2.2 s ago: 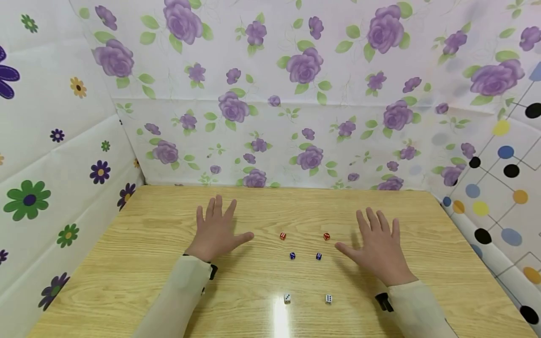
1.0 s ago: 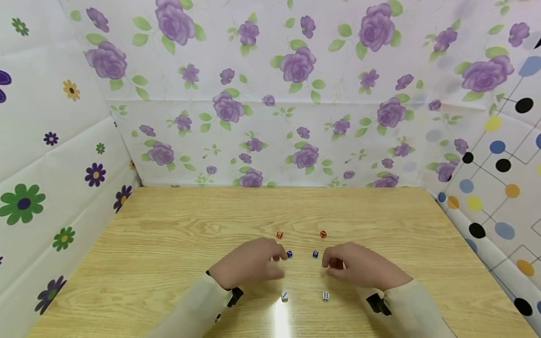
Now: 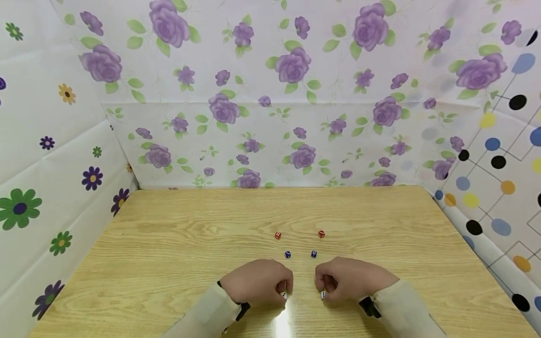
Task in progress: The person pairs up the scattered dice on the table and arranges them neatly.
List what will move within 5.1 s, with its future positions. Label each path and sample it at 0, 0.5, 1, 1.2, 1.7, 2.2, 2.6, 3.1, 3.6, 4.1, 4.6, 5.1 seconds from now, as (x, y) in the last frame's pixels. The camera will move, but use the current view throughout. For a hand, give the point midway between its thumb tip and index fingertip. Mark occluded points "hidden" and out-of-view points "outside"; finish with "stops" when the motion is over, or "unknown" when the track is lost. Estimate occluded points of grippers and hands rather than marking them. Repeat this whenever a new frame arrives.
white die: (284, 296) (286, 297) (286, 298) (286, 296) (283, 294) (279, 287) (276, 281) (272, 276) (268, 273) (271, 277) (270, 273) (266, 279)
white die: (324, 295) (323, 294) (323, 295) (322, 294) (319, 292) (317, 287) (318, 283) (308, 275) (307, 274) (304, 277) stops
left hand: (282, 295) (283, 296) (284, 297) (283, 296) (281, 293) (278, 285) (276, 280) (269, 277) (267, 273) (267, 276) (266, 272) (264, 278)
right hand: (319, 292) (321, 291) (321, 293) (321, 293) (317, 291) (313, 285) (314, 281) (305, 272) (305, 272) (302, 276) (302, 271) (299, 275)

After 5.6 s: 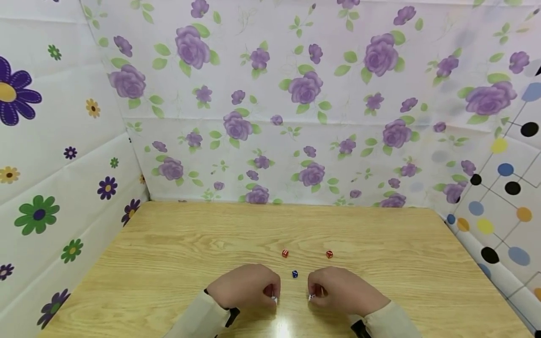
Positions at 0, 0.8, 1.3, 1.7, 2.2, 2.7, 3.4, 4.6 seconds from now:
white die: (275, 300) (276, 307) (279, 308) (279, 309) (279, 309) (286, 312) (287, 313) (290, 314)
white die: (311, 298) (310, 304) (310, 305) (308, 306) (308, 306) (302, 311) stops
left hand: (271, 299) (271, 306) (275, 307) (276, 307) (271, 306) (277, 310) (279, 310) (283, 314)
right hand: (307, 296) (307, 303) (306, 304) (306, 304) (306, 303) (300, 309) stops

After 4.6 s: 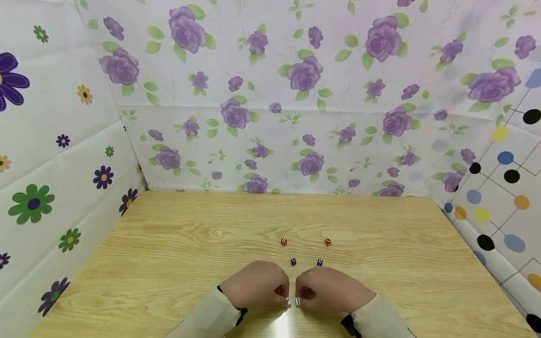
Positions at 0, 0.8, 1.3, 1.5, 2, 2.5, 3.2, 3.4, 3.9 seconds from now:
left hand: (281, 302) (282, 300) (285, 302) (285, 303) (285, 302) (283, 302) (277, 290) (274, 276) (270, 262)
right hand: (296, 297) (296, 299) (292, 301) (291, 302) (292, 303) (293, 302) (303, 289) (307, 277) (315, 262)

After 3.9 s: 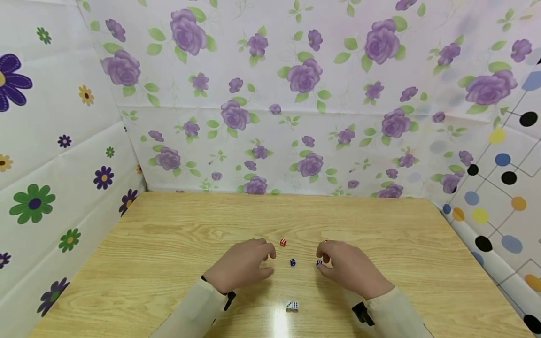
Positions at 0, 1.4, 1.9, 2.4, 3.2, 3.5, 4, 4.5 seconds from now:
blue die: (292, 263) (292, 263) (292, 263) (293, 261) (284, 260) (279, 253) (274, 244) (271, 244)
blue die: (319, 263) (319, 263) (318, 264) hidden hidden (315, 250) (316, 244) (315, 242)
left hand: (269, 262) (280, 251) (288, 258) (287, 262) (280, 259) (276, 253) (271, 246) (269, 244)
right hand: (314, 262) (318, 252) (314, 261) (314, 260) (312, 259) (310, 250) (310, 245) (310, 244)

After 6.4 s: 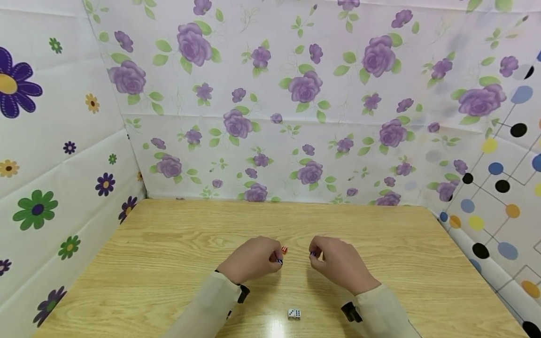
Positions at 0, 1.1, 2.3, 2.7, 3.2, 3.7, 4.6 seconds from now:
blue die: (280, 261) (284, 279) (289, 281) (289, 281) (291, 282) stops
blue die: (312, 255) (304, 279) (302, 282) (303, 281) (299, 283) stops
left hand: (276, 261) (280, 278) (285, 278) (280, 276) (286, 279) stops
right hand: (307, 255) (302, 277) (302, 279) (302, 279) (297, 281) stops

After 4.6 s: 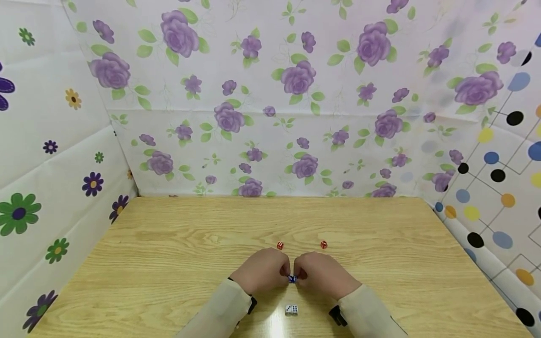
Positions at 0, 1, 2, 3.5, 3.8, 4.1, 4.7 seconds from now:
left hand: (284, 277) (280, 275) (284, 279) (274, 268) (270, 250) (273, 242) (276, 244)
right hand: (294, 277) (296, 277) (293, 281) (297, 278) (311, 259) (326, 247) (315, 242)

